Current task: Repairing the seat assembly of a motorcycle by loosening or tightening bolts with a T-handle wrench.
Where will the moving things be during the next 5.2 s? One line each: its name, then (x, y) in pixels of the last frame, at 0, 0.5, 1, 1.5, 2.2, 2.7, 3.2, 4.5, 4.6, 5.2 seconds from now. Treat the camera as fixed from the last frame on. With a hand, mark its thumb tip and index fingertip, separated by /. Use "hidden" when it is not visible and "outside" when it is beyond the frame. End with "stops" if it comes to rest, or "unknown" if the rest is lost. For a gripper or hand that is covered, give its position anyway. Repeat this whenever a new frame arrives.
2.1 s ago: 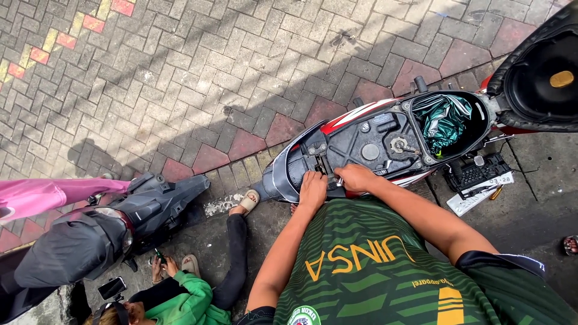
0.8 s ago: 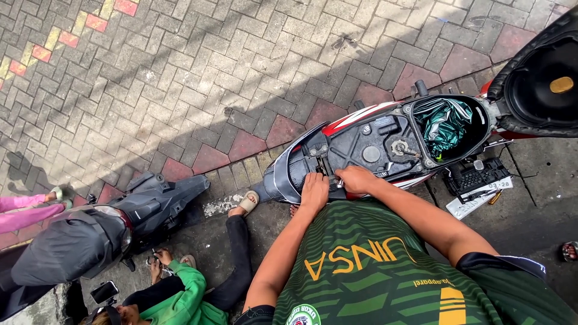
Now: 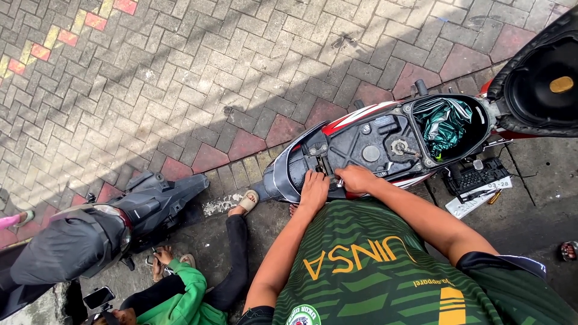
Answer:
silver metal wrench: (340, 182) (340, 182) (340, 182) (341, 186) (338, 185) (336, 185) (336, 184) (372, 167) (386, 162) (402, 154)
left hand: (325, 184)/(326, 182) (324, 183)/(324, 180) (324, 184)/(325, 179) (330, 183)/(330, 180) (322, 183)/(320, 180) (324, 181)/(322, 184) (326, 182)/(322, 185) (334, 189)/(328, 183) (333, 192)/(329, 185) (333, 194)/(330, 188)
right hand: (346, 183)/(340, 179) (346, 183)/(339, 179) (346, 182)/(338, 178) (347, 185)/(339, 179) (346, 185)/(338, 177) (341, 186)/(335, 179) (339, 186)/(334, 180) (369, 167)/(370, 164) (383, 163)/(386, 160) (397, 153)/(402, 151)

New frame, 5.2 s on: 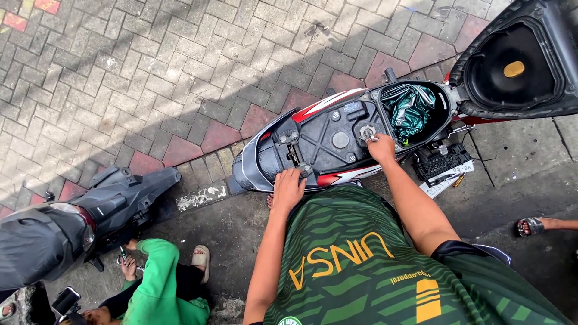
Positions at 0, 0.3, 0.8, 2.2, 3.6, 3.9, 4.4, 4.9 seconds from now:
silver metal wrench: (372, 139) (343, 146) (309, 167) (310, 164) (306, 168) stops
left hand: (305, 181)/(302, 174) (302, 176)/(300, 171) (251, 180)/(235, 172) (262, 184)/(238, 178) (262, 182)/(241, 172) stops
right hand: (367, 139)/(372, 137) (338, 145)/(347, 142) (309, 169)/(312, 166) (309, 166)/(315, 161) (307, 169)/(311, 166) stops

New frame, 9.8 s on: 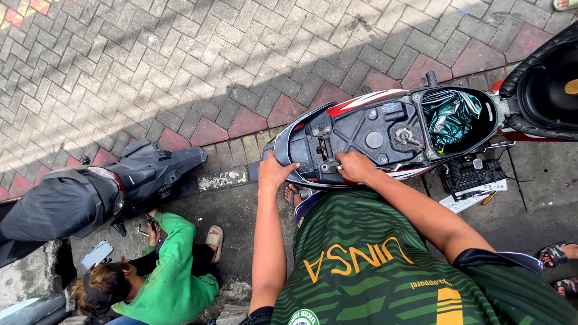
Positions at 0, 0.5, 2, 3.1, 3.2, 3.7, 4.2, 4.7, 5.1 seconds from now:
silver metal wrench: (340, 167) (342, 165) (410, 146) (337, 153) (337, 153) (339, 147) (340, 150) (347, 148) (356, 143)
left hand: (299, 166)/(273, 153) (299, 166)/(274, 153) (302, 162)/(276, 158) (336, 157)/(334, 153) (336, 156)/(334, 151) (313, 132)/(313, 130) (318, 133)/(322, 130) (321, 140)/(318, 127) (318, 131)/(314, 125)
right hand: (340, 169)/(342, 162) (342, 168)/(342, 160) (407, 146)/(410, 146) (342, 164)/(337, 150) (340, 165)/(338, 154) (358, 163)/(366, 167) (355, 162)/(354, 171) (362, 159)/(362, 168) (369, 156)/(367, 165)

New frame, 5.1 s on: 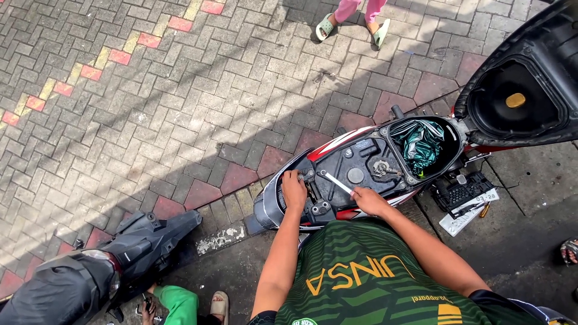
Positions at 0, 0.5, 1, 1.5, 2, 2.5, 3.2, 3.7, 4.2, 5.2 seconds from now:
silver metal wrench: (338, 182) (336, 184) (331, 183) (329, 184) (323, 174) (323, 192) (327, 192) (326, 192) (330, 191) (331, 191)
right hand: (353, 192)/(353, 201) (351, 193)/(351, 201) (347, 192)/(346, 199) (344, 190)/(343, 198) (336, 169)/(338, 170) (334, 196)/(337, 194) (337, 200)/(343, 201) (337, 200)/(342, 201) (339, 200)/(346, 201) (340, 200)/(348, 201)

